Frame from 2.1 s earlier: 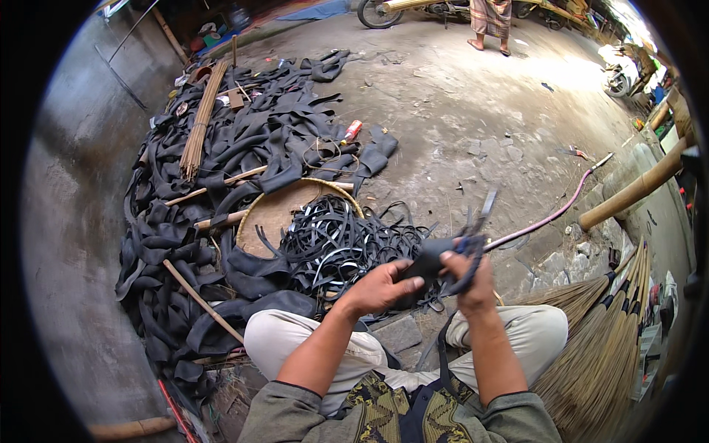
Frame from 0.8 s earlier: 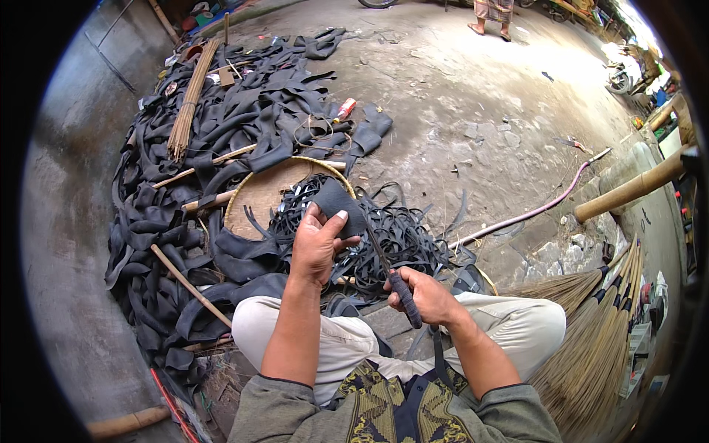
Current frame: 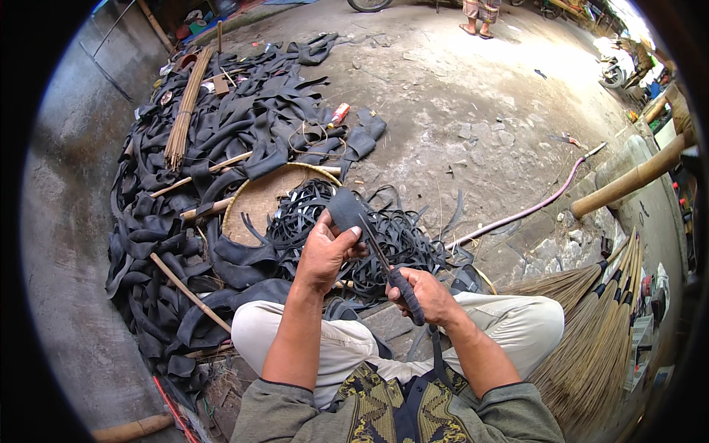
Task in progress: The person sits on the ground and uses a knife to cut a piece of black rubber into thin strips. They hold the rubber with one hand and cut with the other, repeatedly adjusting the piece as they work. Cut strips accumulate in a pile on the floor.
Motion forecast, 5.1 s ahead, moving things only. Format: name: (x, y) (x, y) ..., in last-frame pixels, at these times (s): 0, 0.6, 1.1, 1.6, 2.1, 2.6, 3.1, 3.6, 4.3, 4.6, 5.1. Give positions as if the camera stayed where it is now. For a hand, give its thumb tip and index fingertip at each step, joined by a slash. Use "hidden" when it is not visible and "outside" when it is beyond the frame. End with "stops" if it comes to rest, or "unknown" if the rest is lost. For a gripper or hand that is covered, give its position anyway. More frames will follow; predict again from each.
large scissors with wrapped handles: (391, 271) (394, 265) stops
black rubber piece: (349, 213) (371, 225) (379, 226) (380, 224) (378, 224) (378, 224) (378, 223) (378, 223) (372, 220) stops
left hand: (358, 229)/(352, 209) (378, 243)/(377, 219) (384, 249)/(388, 225) (385, 244)/(387, 220) (386, 243)/(387, 224) (388, 246)/(389, 225) (388, 247)/(389, 225) (386, 247)/(389, 224) (374, 235)/(376, 212) (383, 243)/(381, 215) (379, 245)/(382, 222)
right hand: (383, 291)/(388, 292) (381, 286)/(391, 283) (380, 278)/(391, 279) (382, 276)/(392, 276) (382, 278)/(391, 275) (382, 278)/(393, 282) (383, 279)/(392, 280) (383, 279)/(395, 281) (383, 287)/(392, 286) (383, 277)/(393, 273) (379, 281)/(399, 278)

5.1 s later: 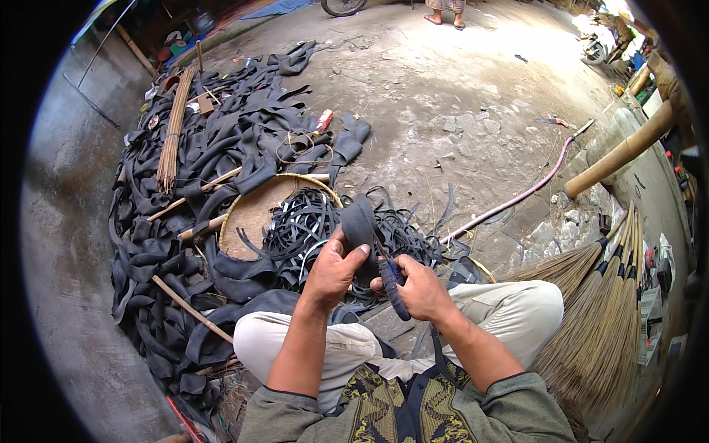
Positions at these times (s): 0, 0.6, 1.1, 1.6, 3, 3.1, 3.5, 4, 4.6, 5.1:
large scissors with wrapped handles: (384, 260) (382, 260) (380, 260) (380, 260) (379, 262) (378, 262) (381, 258) (386, 256) (393, 255) (512, 206)
black rubber piece: (358, 223) (354, 221) (352, 220) (350, 221) (343, 219) (344, 220) (352, 227) (360, 237) (356, 231) (436, 252)
left hand: (367, 246)/(368, 223) (366, 244)/(361, 219) (366, 246)/(363, 224) (364, 246)/(359, 221) (349, 234)/(344, 214) (351, 236)/(347, 217) (361, 245)/(354, 217) (366, 261)/(361, 221) (358, 235)/(356, 218) (408, 281)/(410, 281)
right hand: (370, 282)/(391, 276) (372, 288)/(397, 278) (369, 287)/(399, 271) (367, 287)/(398, 264) (371, 291)/(399, 275) (370, 288)/(398, 267) (372, 289)/(403, 272) (372, 281)/(402, 269) (376, 283)/(388, 266) (488, 205)/(491, 200)

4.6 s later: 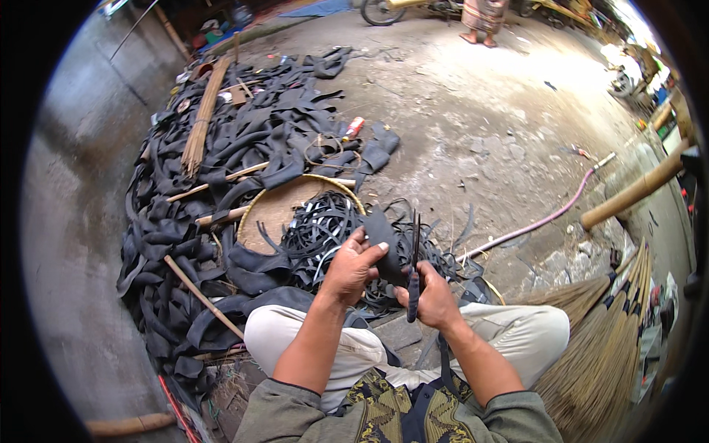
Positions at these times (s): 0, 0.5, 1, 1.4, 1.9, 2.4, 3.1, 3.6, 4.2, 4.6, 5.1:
large scissors with wrapped handles: (414, 266) (532, 231) (467, 235) (414, 266) (400, 278) stops
black rubber piece: (382, 238) (456, 267) (402, 239) (349, 218) (358, 222) (372, 227) stops
left hand: (384, 243)/(383, 226) (427, 292)/(427, 293) (396, 252)/(403, 233) (370, 232)/(364, 213) (366, 233)/(362, 221) (382, 245)/(380, 229) (382, 244)/(384, 232) (384, 242)/(387, 227) (380, 238)/(386, 225) stops
right hand: (395, 291)/(408, 277) (509, 228)/(512, 223) (460, 237)/(455, 250) (402, 287)/(409, 284) (396, 299)/(398, 297) (395, 293)/(398, 297) (390, 298)/(395, 297) (388, 296)/(398, 298) stops

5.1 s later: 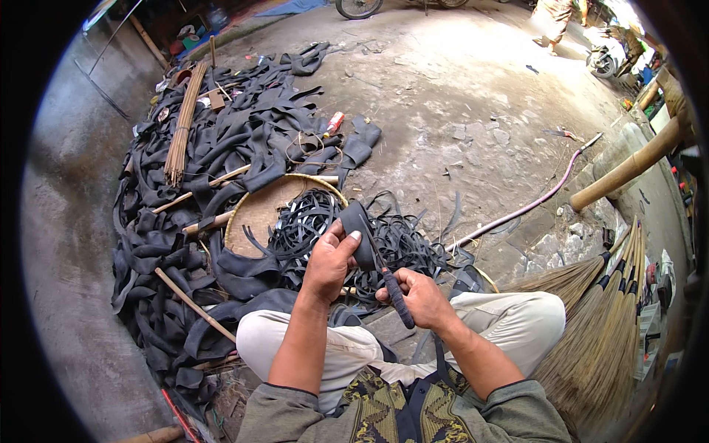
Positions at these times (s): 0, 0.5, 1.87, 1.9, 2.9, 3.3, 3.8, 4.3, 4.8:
left hand: (361, 234)/(367, 219) (360, 235)/(367, 220) (363, 238)/(367, 225) (362, 237)/(366, 223) (359, 238)/(357, 215) (368, 246)/(368, 223) stops
right hand: (379, 292)/(386, 288) (375, 294)/(388, 291) (378, 294)/(396, 291) (377, 294)/(394, 290) (375, 296)/(399, 288) (376, 292)/(402, 282) (374, 293)/(403, 277) stops

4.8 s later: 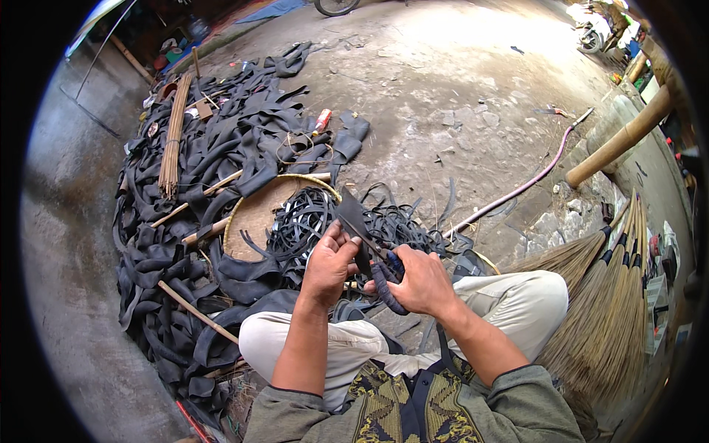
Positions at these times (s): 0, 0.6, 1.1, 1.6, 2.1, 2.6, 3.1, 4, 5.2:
large scissors with wrapped handles: (379, 259) (382, 255) (386, 251) (399, 249) (493, 205) (464, 210) (393, 246) (387, 259) (392, 260)
black rubber piece: (350, 215) (361, 229) (366, 239) (369, 235) (434, 235) (365, 217) (350, 215) (343, 213) (360, 226)
left hand: (356, 237)/(356, 220) (363, 238)/(353, 212) (369, 244)/(364, 218) (366, 231)/(358, 211) (410, 260)/(410, 265) (357, 227)/(365, 214) (355, 224)/(351, 207) (352, 222)/(347, 207) (368, 238)/(371, 219)
right hand: (368, 285)/(400, 265) (370, 279)/(399, 265) (382, 272)/(399, 266) (384, 274)/(394, 259) (472, 204)/(475, 200) (455, 206)/(449, 216) (384, 267)/(393, 267) (382, 279)/(387, 278) (382, 279)/(394, 281)

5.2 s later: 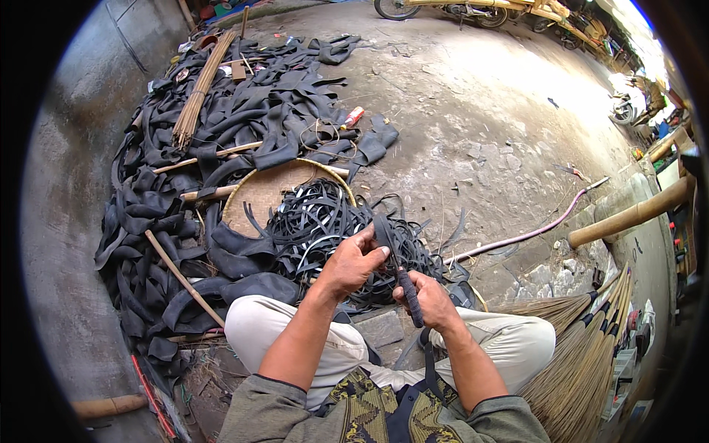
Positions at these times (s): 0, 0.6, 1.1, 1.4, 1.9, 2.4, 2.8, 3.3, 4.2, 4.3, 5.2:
large scissors with wrapped handles: (403, 275) (399, 275) (395, 276) (400, 275) (398, 276) (397, 276) (397, 275) (396, 274) (390, 274) stops
black rubber piece: (382, 234) (377, 226) (373, 225) (379, 229) (378, 228) (377, 228) (379, 229) (382, 230) (377, 225) (381, 228) (366, 213)
left hand: (388, 248)/(394, 229) (381, 241)/(374, 220) (379, 238)/(383, 223) (385, 244)/(390, 233) (381, 240)/(385, 222) (377, 239)/(382, 219) (378, 243)/(384, 224) (381, 244)/(384, 225) (376, 242)/(379, 223) (381, 247)/(384, 226) (372, 239)/(376, 224)
right hand: (389, 291)/(399, 295) (386, 293)/(395, 295) (384, 293)/(390, 294) (386, 293)/(395, 296) (388, 294)/(392, 297) (387, 293)/(393, 296) (384, 293)/(392, 291) (382, 293)/(395, 291) (382, 292)/(398, 285) (383, 292)/(398, 286) (375, 297)/(401, 287)

